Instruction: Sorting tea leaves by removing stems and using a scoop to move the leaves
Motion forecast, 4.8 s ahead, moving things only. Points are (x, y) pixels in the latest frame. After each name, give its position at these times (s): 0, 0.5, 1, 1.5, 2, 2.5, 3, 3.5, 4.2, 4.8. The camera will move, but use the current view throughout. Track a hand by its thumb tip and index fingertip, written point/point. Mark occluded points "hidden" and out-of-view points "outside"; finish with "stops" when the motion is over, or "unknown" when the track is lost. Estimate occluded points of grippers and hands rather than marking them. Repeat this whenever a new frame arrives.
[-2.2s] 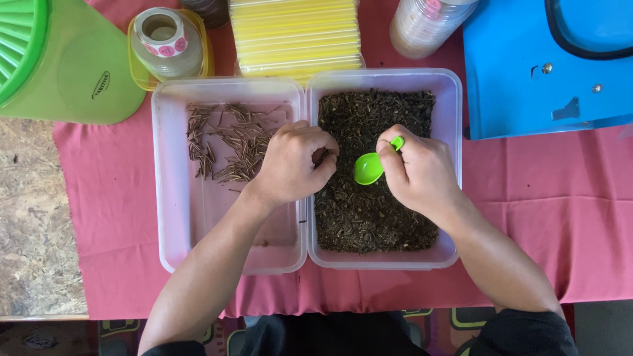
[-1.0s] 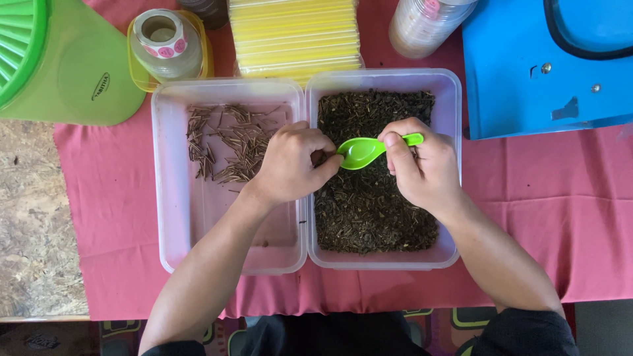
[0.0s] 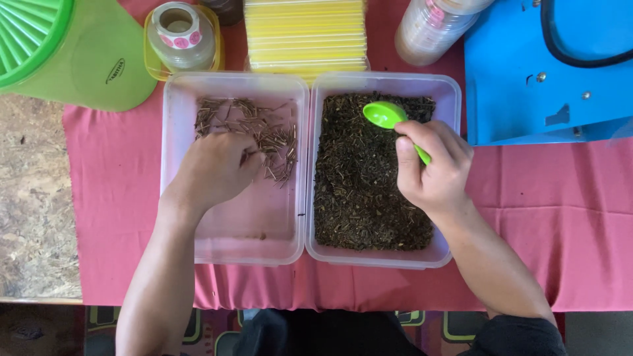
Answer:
green plastic scoop: (392, 121) (387, 105) (390, 106) (367, 115) (399, 141) (403, 110) (387, 128) (400, 132) (382, 123) (364, 128)
left hand: (256, 159)/(248, 164) (327, 144)/(321, 152) (327, 136)/(321, 144) (326, 136)/(320, 143) (324, 135)/(320, 143) (326, 137)/(321, 142) (325, 136)/(321, 144) (325, 136)/(319, 142) (326, 137)/(321, 141) (327, 135)/(323, 139)
right hand: (400, 136)/(393, 128) (389, 127)/(384, 107) (400, 127)/(391, 111) (378, 129)/(368, 114) (403, 137)/(388, 142) (412, 123)/(405, 111) (394, 134)/(391, 138) (421, 129)/(407, 130) (395, 128)/(387, 122) (377, 138)/(363, 126)

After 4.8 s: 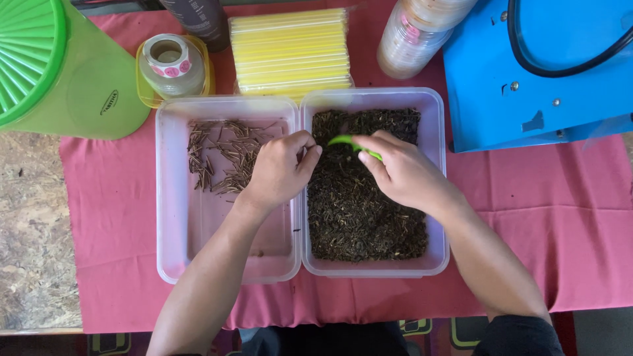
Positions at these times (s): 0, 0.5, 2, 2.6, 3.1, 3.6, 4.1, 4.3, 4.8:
green plastic scoop: (351, 142) (364, 120) (377, 148) (388, 165) (391, 141) (372, 161) (375, 156) (371, 158) (380, 148)
left hand: (316, 151)/(313, 155) (316, 150)/(315, 151) (305, 157)/(308, 138) (308, 157)/(313, 152) (307, 156)/(313, 154) (317, 160)/(325, 162) (326, 168)/(336, 168) (331, 171)/(337, 168) (336, 177)/(335, 173)
right hand: (364, 152)/(350, 140) (369, 138)/(368, 118) (381, 149)/(363, 150) (409, 159)/(391, 162) (412, 140)/(397, 139) (386, 160)/(379, 162) (394, 154)/(383, 154) (391, 154)/(379, 155) (400, 148)/(387, 145)

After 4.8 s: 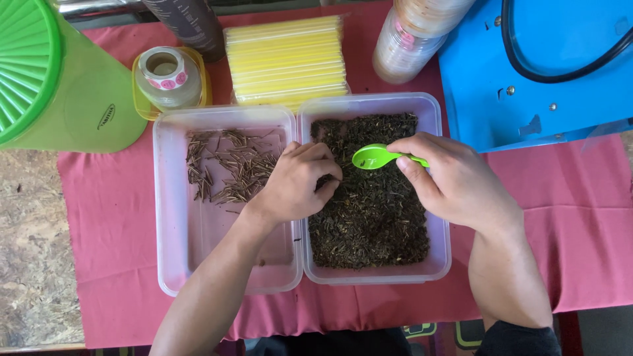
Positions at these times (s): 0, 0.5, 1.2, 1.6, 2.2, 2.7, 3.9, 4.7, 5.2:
green plastic scoop: (380, 156) (394, 154) (354, 189) (365, 178) (369, 162) (365, 166) (376, 160) (370, 160) (367, 160)
thin brown tea stem: hidden hidden (337, 198) (340, 191) (345, 170) (340, 173) (338, 172) (339, 163) (332, 157)
left hand: (336, 184)/(335, 180) (333, 167)/(327, 176) (338, 160)/(335, 167) (328, 156)/(334, 159) (340, 169)/(330, 173) (339, 174)/(327, 175) (335, 175)/(336, 171) (334, 166)/(339, 169) (329, 161)/(337, 165)
right hand: (400, 156)/(387, 153) (415, 153)/(409, 146) (369, 183)/(369, 195) (386, 162)/(378, 173) (393, 151)/(382, 157) (389, 156)/(377, 162) (401, 156)/(388, 158) (390, 157)/(376, 157) (390, 158)/(375, 157)

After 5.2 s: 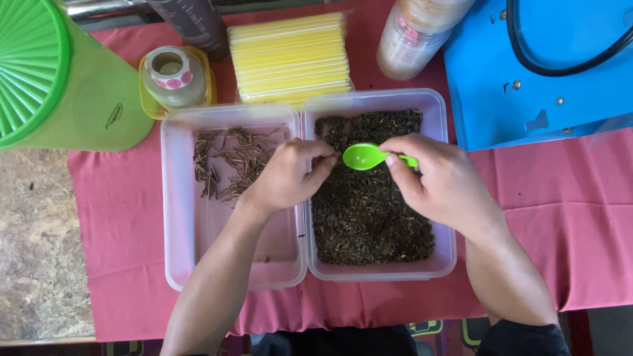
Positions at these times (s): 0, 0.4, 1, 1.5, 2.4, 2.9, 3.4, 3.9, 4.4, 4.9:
green plastic scoop: (371, 156) (356, 157) (376, 146) (414, 142) (419, 181) (397, 166) (382, 157) (373, 154) (390, 137) (363, 149)
thin brown tea stem: (336, 154) (301, 156) hidden hidden hidden hidden hidden hidden hidden hidden
left hand: (333, 158)/(342, 162) (294, 163)/(296, 164) (301, 162)/(304, 154) (327, 153)/(333, 147) (331, 157)/(337, 148) (333, 159)/(340, 154) (340, 157)/(340, 159) (343, 160)/(339, 164) (337, 161)/(338, 162) (333, 163)/(336, 160)
right hand: (394, 154)/(379, 153) (376, 165)/(365, 158) (393, 152)/(380, 143) (433, 140)/(427, 142) (432, 170)/(437, 178) (422, 155)/(420, 168) (406, 148)/(394, 156) (397, 150)/(384, 155) (405, 145)/(401, 148) (379, 148)/(374, 152)

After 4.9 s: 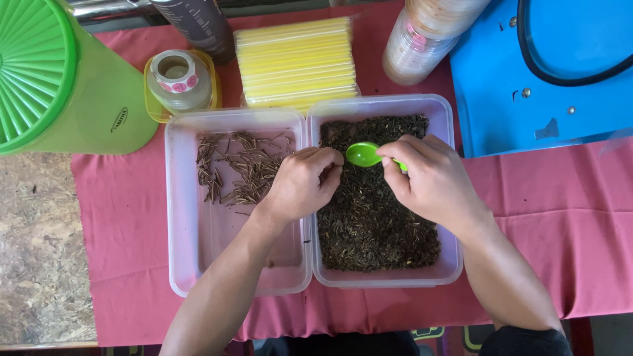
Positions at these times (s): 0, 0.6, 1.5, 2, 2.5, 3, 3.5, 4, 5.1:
green plastic scoop: (370, 155) (375, 153) (370, 165) (363, 178) (364, 186) (365, 185) (365, 187) (371, 179) (378, 164)
left hand: (338, 168)/(341, 165) (334, 163)/(340, 161) (349, 168)/(339, 165) (350, 178)/(345, 170) (345, 180)/(341, 180) (343, 177)/(344, 179) (345, 180)/(342, 181) (339, 174)/(351, 166) (334, 158)/(337, 146)
right hand: (386, 154)/(381, 158) (392, 151)/(385, 157) (394, 161)/(382, 166) (384, 172)/(376, 178) (380, 175)/(372, 182) (383, 173)/(375, 181) (380, 173)/(372, 184) (388, 172)/(380, 174) (400, 160)/(388, 163)

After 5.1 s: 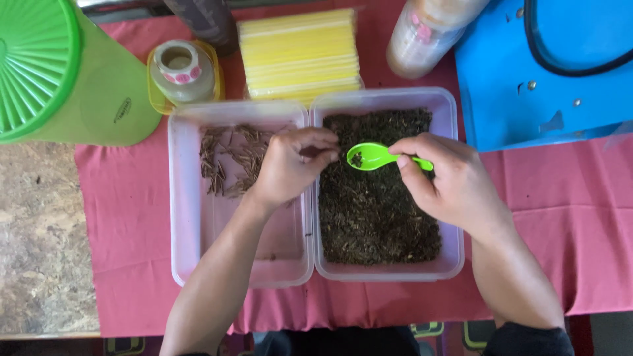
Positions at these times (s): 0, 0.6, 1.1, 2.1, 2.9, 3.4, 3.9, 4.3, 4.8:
green plastic scoop: (379, 156) (378, 159) (398, 164) (378, 201) (390, 163) (377, 171) (384, 160) (381, 163) (376, 166)
left hand: (335, 152)/(339, 139) (262, 156)/(266, 142) (346, 160)/(351, 156) (337, 151)/(345, 147) (334, 150)/(342, 148) (334, 151)/(342, 148) (348, 166)/(343, 163) (352, 177)/(359, 164) (352, 177)/(355, 174)
right hand: (402, 153)/(390, 155) (401, 159)/(388, 158) (417, 166)/(412, 177) (392, 199)/(397, 212) (405, 158)/(399, 160) (390, 164)/(386, 172) (404, 152)/(394, 154) (399, 153)/(389, 155) (392, 155)/(385, 158)

